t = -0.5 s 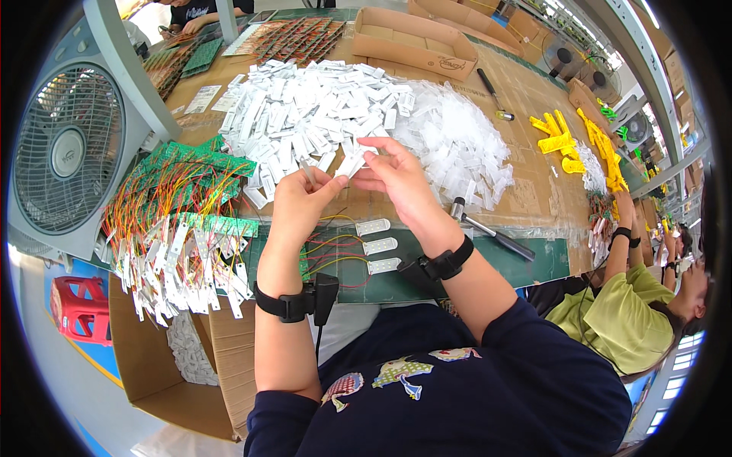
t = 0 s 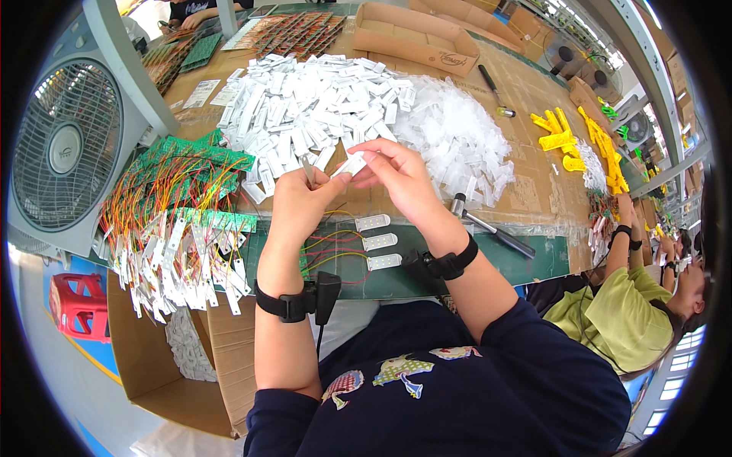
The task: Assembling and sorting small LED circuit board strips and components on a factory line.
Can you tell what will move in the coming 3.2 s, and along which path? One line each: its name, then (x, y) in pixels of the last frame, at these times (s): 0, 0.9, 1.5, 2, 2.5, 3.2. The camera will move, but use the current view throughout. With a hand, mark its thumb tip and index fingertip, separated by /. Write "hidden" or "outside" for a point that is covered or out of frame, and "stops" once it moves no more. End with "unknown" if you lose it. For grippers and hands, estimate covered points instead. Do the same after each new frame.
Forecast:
white plastic housing with wired LED strip: (350, 166) (367, 192) (364, 198) stops
wired LED circuit strip: (309, 173) (301, 176) (332, 170) (336, 174) stops
white plastic housing: hidden (363, 154) (358, 151) (339, 170) (338, 174) (334, 177)
left hand: (343, 179)/(330, 196) (333, 170)/(325, 182) (316, 166)/(319, 173) (338, 179)/(330, 186) stops
right hand: (365, 157)/(354, 153) (372, 192)/(370, 188) (377, 171)/(375, 148) (345, 181)/(333, 162) (355, 163)/(339, 160) (350, 173)/(336, 169)

